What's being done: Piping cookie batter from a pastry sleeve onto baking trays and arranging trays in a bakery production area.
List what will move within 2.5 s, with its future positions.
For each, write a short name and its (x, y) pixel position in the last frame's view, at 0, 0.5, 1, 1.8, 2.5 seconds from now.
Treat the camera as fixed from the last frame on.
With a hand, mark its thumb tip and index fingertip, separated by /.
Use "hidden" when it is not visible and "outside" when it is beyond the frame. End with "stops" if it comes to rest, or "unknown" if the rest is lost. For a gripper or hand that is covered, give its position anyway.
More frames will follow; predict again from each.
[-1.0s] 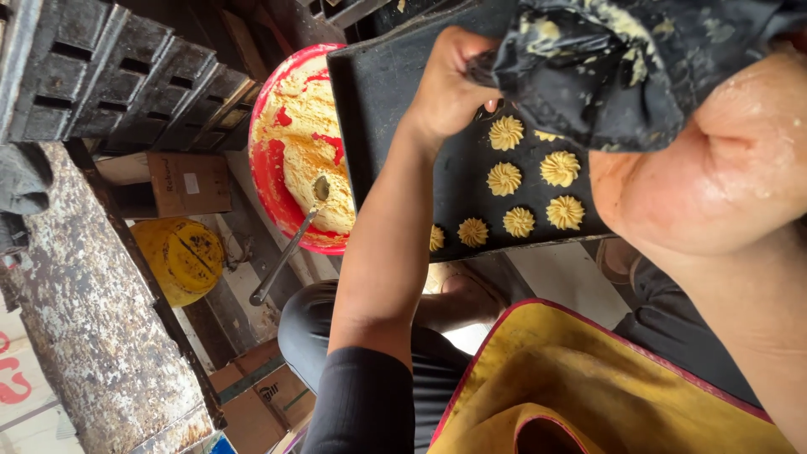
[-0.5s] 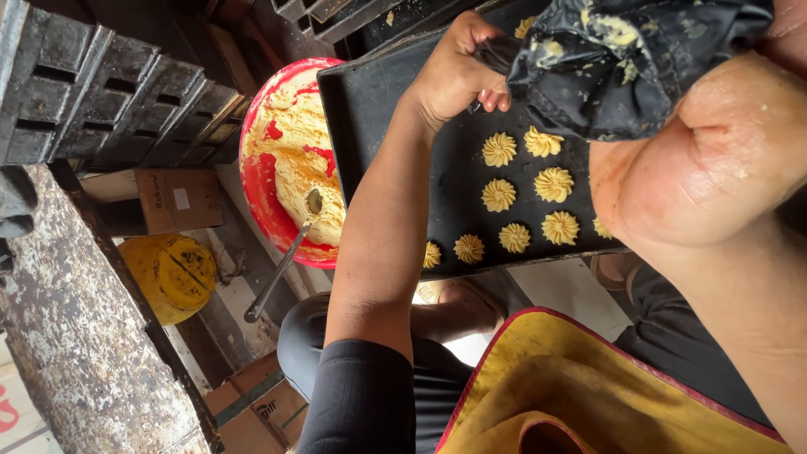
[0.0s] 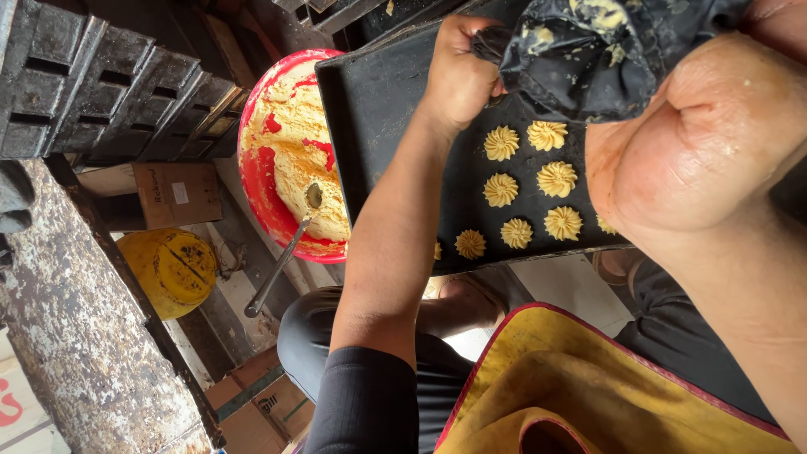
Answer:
black pastry piping bag: (599, 53) (605, 36) (612, 25) (643, 35) (522, 37)
left hand: (508, 57)/(513, 42) (486, 42)/(496, 46) (505, 22)/(490, 49) outside/(500, 15) (374, 44)/(372, 10)

